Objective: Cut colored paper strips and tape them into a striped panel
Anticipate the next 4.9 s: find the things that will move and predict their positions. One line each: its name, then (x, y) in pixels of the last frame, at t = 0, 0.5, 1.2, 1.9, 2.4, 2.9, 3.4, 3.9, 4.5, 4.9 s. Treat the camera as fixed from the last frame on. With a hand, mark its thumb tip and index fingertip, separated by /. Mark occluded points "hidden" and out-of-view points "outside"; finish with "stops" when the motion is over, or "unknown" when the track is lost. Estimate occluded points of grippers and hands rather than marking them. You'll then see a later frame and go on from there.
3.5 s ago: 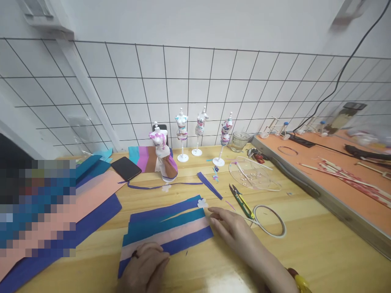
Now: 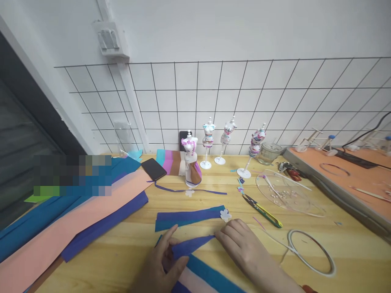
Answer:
teal, pink and indigo striped paper panel: (192, 281) (193, 283) (192, 282) (192, 282) (192, 282) (196, 285) (208, 276) (202, 244) (198, 170) (192, 167)
short tapered indigo paper strip: (192, 243) (197, 236) (195, 241) (198, 241) (200, 238) (224, 215) (235, 217) stops
left hand: (182, 254)/(175, 228) (185, 263)/(182, 234) (177, 243)/(172, 225) (182, 248)/(184, 250) (177, 241)/(177, 252) (182, 258)/(185, 252) (180, 250)/(182, 254) (174, 236)/(175, 233) (174, 167)/(175, 165) (171, 165)/(168, 158)
right hand: (223, 240)/(214, 237) (226, 235)/(218, 233) (222, 234)/(218, 239) (223, 234)/(219, 240) (226, 231)/(222, 236) (247, 213)/(243, 215) (223, 241)/(217, 226) (227, 230)/(225, 233) (220, 162)/(217, 160) (215, 156)/(213, 153)

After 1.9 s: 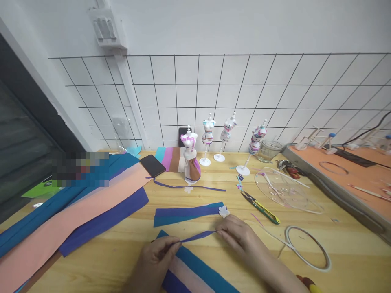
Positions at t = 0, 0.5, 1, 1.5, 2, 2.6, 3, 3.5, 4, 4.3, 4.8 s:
teal, pink and indigo striped paper panel: (189, 277) (189, 277) (194, 280) (205, 271) (200, 240) (198, 167) (191, 164) (190, 163) (191, 163) (193, 167) (201, 217)
short tapered indigo paper strip: (197, 237) (199, 234) (222, 211) (234, 214) stops
left hand: (180, 243)/(182, 246) (175, 237)/(175, 247) (180, 253)/(183, 248) (178, 246)/(180, 250) (172, 232)/(173, 229) (172, 164)/(174, 162) (170, 161)/(167, 154) (169, 161)/(165, 153) (169, 160)/(164, 151) (169, 160)/(163, 150) (171, 195)/(179, 187)
right hand: (221, 230)/(217, 236) (224, 227)/(221, 232) (246, 210)/(242, 212) (221, 237)/(215, 223) (225, 226)/(223, 229) (220, 158)/(217, 157) (215, 153)/(213, 150) (215, 152)/(213, 148) (215, 153)/(212, 149) (218, 160)/(215, 158) (231, 227)/(226, 223)

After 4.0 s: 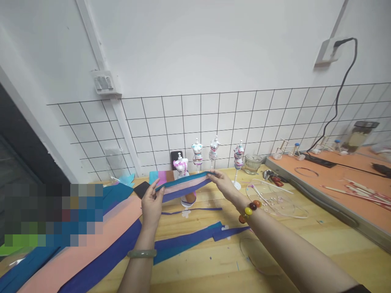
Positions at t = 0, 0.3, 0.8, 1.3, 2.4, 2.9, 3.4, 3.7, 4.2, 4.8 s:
teal, pink and indigo striped paper panel: (185, 186) (188, 190) (201, 241) (205, 291) (208, 287) stops
long thin indigo paper strip: (186, 210) (186, 210) (186, 210) (186, 210) (190, 206) (215, 217) (209, 226) (202, 223) stops
left hand: (165, 186)/(159, 178) (164, 186)/(158, 177) (170, 222)/(176, 212) unknown
right hand: (206, 173)/(203, 170) (209, 180)/(207, 178) (231, 247)/(226, 244) (250, 281)/(235, 279) (226, 254)/(227, 263) (220, 258)/(213, 229) (237, 232)/(237, 242) (240, 229)/(239, 235) (247, 221)/(240, 218) (247, 219)/(241, 214)

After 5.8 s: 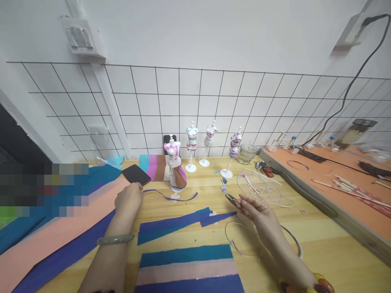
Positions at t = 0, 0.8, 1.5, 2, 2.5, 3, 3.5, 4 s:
teal, pink and indigo striped paper panel: (188, 271) (188, 271) (188, 271) (188, 271) (188, 271) (187, 268) (182, 267) (180, 274)
short tapered indigo paper strip: (218, 218) (215, 218) (223, 203) (226, 207) stops
long thin indigo paper strip: (162, 194) (175, 200) stops
left hand: (146, 190)/(142, 189) (208, 221)/(209, 208) (178, 210)/(174, 213) (181, 210)/(177, 208) (174, 209)/(174, 208) (169, 207)/(166, 206) stops
right hand: (241, 202)/(238, 198) (226, 219)/(217, 214) (238, 209)/(232, 206) (216, 238)/(208, 231) (214, 250)/(211, 257) (212, 246)/(202, 247) (211, 243)/(199, 237) (206, 254)/(197, 242)

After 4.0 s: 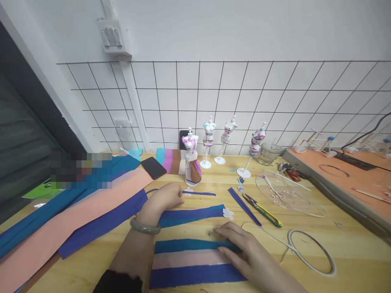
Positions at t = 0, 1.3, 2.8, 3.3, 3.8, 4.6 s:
teal, pink and indigo striped paper panel: (197, 260) (197, 262) (214, 225) (216, 247) (243, 229) (211, 246)
left hand: (185, 198)/(182, 196) (186, 198)/(182, 197) (189, 204)/(186, 205) (221, 203)/(221, 187) (250, 232)/(244, 198) (208, 252)/(203, 254)
right hand: (222, 248)/(213, 235) (219, 251)/(215, 253) (233, 220)/(230, 225) (228, 266)/(214, 244) (251, 213)/(245, 214) (240, 218)/(234, 213)

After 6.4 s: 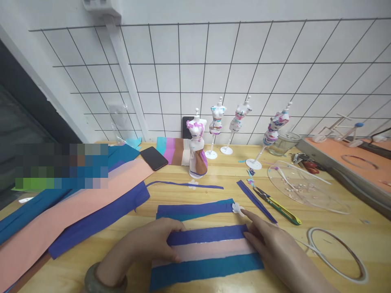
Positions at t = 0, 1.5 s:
right hand: (248, 231)/(240, 211) (230, 244)/(221, 245)

